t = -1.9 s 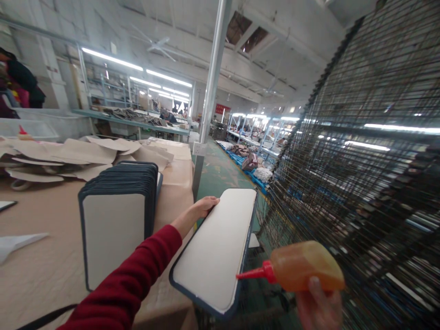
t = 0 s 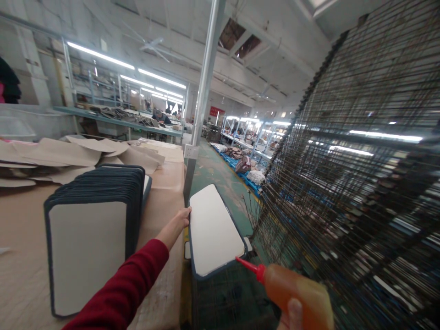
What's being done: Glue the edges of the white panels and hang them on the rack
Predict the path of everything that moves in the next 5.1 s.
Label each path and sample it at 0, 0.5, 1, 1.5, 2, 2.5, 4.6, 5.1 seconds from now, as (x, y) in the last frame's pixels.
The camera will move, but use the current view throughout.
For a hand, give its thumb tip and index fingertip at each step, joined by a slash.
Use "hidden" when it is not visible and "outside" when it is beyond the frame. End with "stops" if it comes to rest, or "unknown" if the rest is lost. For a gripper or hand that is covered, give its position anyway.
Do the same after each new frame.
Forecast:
glue bottle with red nozzle: hidden (285, 280) (252, 266) (260, 266) hidden hidden (323, 286) (329, 296)
white panel with dark edging: (214, 229) (223, 232) (233, 236) (239, 242) (226, 249) (209, 246) (207, 254) (205, 248)

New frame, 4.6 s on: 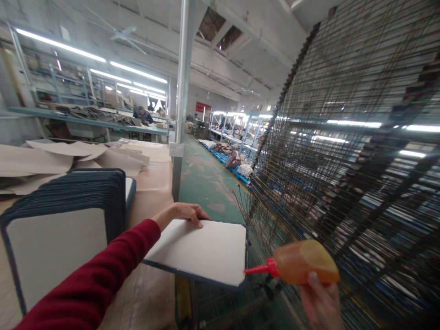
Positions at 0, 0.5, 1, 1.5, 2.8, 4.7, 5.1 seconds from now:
glue bottle with red nozzle: (302, 263) (309, 271) (309, 273) (301, 268) (279, 260) (265, 259) (274, 238)
white panel with dark edging: (196, 250) (194, 245) (194, 251) (197, 257) (204, 253) (207, 243) (211, 259)
left hand: (202, 231)/(213, 230) (200, 229)/(210, 228) (202, 232)/(209, 231) (203, 233)/(209, 233) (208, 227)/(209, 228) (209, 218)/(203, 218) (214, 232)/(212, 231)
right hand: (303, 269)/(308, 260) (306, 275)/(318, 268) (302, 275)/(313, 277) (299, 270)/(321, 268) (278, 263)/(295, 257) (262, 262)/(270, 256) (274, 236)/(290, 233)

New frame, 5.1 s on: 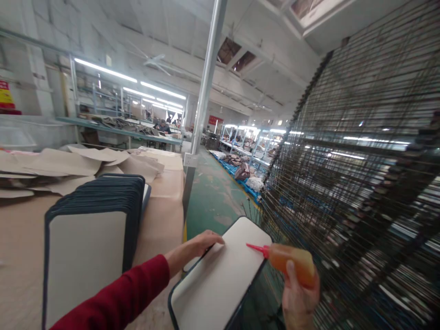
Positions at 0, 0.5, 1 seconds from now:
glue bottle with red nozzle: (289, 261) (271, 283) (250, 297)
white panel with dark edging: (220, 277) (221, 272) (222, 265)
right hand: (290, 260)/(307, 258) (274, 285)/(292, 277) (257, 292)/(273, 276)

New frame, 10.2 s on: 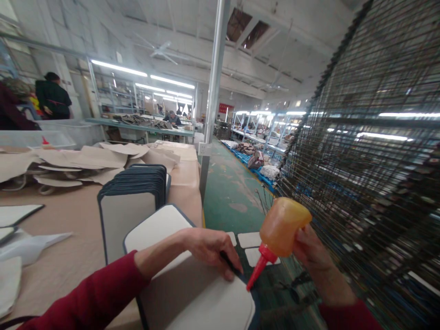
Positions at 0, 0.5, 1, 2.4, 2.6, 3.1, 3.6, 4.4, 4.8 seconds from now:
glue bottle with red nozzle: hidden (280, 229) hidden (299, 244) (300, 245) (308, 245) (309, 245) (292, 233) (288, 231)
white panel with dark edging: (187, 282) (183, 277) (179, 274) (186, 270) (184, 269) (184, 264) (190, 260) (193, 254) (196, 254)
left hand: (236, 287)/(245, 285) (232, 278)/(242, 277) (231, 257)/(234, 260) (226, 231)/(225, 237) (224, 228)/(224, 235) (218, 218)/(220, 223) (217, 211)/(215, 214) (212, 207)/(209, 208) (213, 205)/(209, 208)

